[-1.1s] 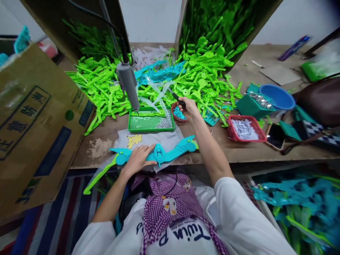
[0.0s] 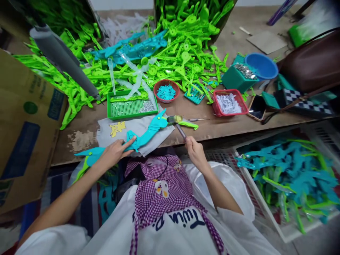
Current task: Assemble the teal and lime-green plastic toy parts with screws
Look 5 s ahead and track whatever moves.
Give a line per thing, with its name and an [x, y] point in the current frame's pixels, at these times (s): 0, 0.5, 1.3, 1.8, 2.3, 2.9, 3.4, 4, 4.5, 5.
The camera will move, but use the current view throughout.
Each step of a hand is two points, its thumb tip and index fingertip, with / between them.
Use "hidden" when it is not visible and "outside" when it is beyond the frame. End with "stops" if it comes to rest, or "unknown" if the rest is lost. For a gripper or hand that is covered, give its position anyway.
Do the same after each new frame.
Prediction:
teal toy bow with lime-green limbs: [133, 140] [132, 141] [137, 135] [150, 128] [151, 129] [151, 127] [146, 129] [146, 121] [146, 121] [143, 137]
small hammer with black handle: [183, 134] [179, 139] [201, 138] [148, 146] [136, 141] [120, 149] [101, 145] [73, 138] stops
left hand: [132, 151]/[134, 139] [131, 150]/[134, 139] [138, 143]/[141, 133] [92, 155]/[82, 153] [91, 162]/[89, 166] [93, 163]/[89, 163] [86, 169]/[83, 170] [54, 156]/[49, 163] [129, 130]/[125, 121] [122, 143]/[121, 143]
right hand: [186, 140]/[182, 143] [181, 141]/[182, 147] [200, 141]/[199, 151] [147, 148]/[150, 153] [127, 146]/[135, 148] [112, 154]/[119, 156] unknown

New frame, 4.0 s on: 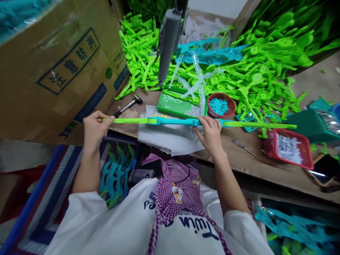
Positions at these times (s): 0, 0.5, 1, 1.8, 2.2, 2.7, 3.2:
teal toy bow with lime-green limbs: [191, 123] [186, 122] [179, 135] [182, 124] [181, 123] [183, 121] [179, 120]
left hand: [113, 116]/[108, 121] [175, 124]/[175, 114] [165, 132]/[162, 132] [146, 122]/[147, 120] [126, 120]/[124, 112] [120, 117]/[116, 110] [136, 125]/[128, 106]
right hand: [194, 128]/[196, 116] [195, 124]/[193, 116] [212, 148]/[210, 139] [227, 133]/[225, 126] [227, 131]/[225, 125] [190, 128]/[187, 118] [184, 125]/[182, 118]

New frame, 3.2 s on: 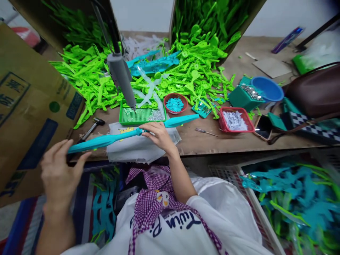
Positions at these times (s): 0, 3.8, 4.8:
right hand: [142, 135]/[139, 129] [128, 161]/[124, 161] [76, 151]/[84, 139]

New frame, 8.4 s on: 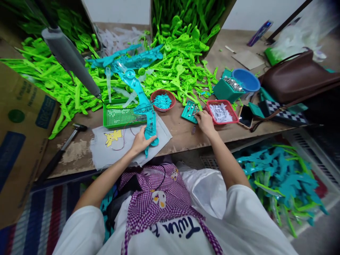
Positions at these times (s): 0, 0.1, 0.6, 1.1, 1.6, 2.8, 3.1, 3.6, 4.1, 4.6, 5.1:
teal bow half-shell with thin wires: [144, 108] [144, 108] [142, 110] [141, 109] [141, 109] [142, 108] [144, 109] [143, 109] [142, 109] [152, 124] [165, 138]
left hand: [156, 136]/[151, 127] [155, 136]/[150, 127] [155, 135]/[150, 126] [155, 135]/[149, 126] [154, 134]/[149, 126] [155, 134]/[149, 126] [155, 135]/[150, 126] [155, 135]/[150, 127] [154, 135]/[149, 126] [141, 151]/[141, 142] [159, 127]/[155, 132]
right hand: [195, 115]/[194, 115] [196, 115]/[195, 115] [158, 126]/[156, 125] [151, 123]/[152, 122] [150, 124]/[146, 121] [189, 114]/[189, 116] [181, 114]/[182, 117] [151, 125]/[150, 127] [154, 132]/[150, 120] [163, 139]/[163, 123] [183, 146]/[176, 133]

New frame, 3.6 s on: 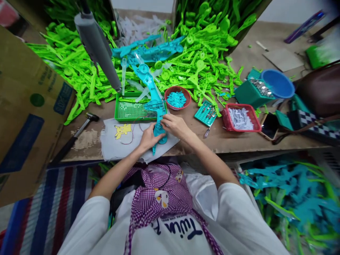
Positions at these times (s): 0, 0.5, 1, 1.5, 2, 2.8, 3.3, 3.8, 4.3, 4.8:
teal bow half-shell with thin wires: [156, 105] [155, 104] [164, 122] [176, 138] [147, 154] [142, 156] [142, 145] [139, 138] [137, 141] [137, 141]
left hand: [165, 134]/[160, 124] [164, 133]/[160, 124] [150, 149]/[150, 140] [171, 126]/[166, 131] [138, 148]/[136, 151] [132, 157]/[133, 158] [131, 142]/[129, 146] [126, 134]/[130, 145] [152, 126]/[152, 126] [156, 150]/[156, 150]
right hand: [162, 122]/[161, 124] [164, 131]/[162, 117] [173, 140]/[175, 123] [195, 150]/[188, 134] [194, 144]/[182, 129] [154, 135]/[154, 134] [162, 102]/[159, 97] [196, 100]/[190, 87] [154, 156]/[148, 152] [162, 143]/[158, 141]

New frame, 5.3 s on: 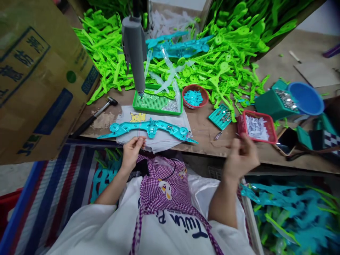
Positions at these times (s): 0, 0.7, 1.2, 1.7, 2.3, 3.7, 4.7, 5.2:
left hand: [143, 138]/[145, 138] [138, 142]/[136, 137] [147, 158]/[148, 157] [149, 147]/[148, 149] [145, 133]/[142, 129] [152, 131]/[150, 130] [154, 134]/[151, 135] [152, 136]/[150, 135]
right hand: [229, 137]/[239, 129] [141, 140]/[145, 144] [145, 159]/[152, 157] [157, 153]/[155, 153] [163, 129]/[163, 131] [163, 132]/[162, 134] [158, 131]/[157, 135] [158, 131]/[158, 134]

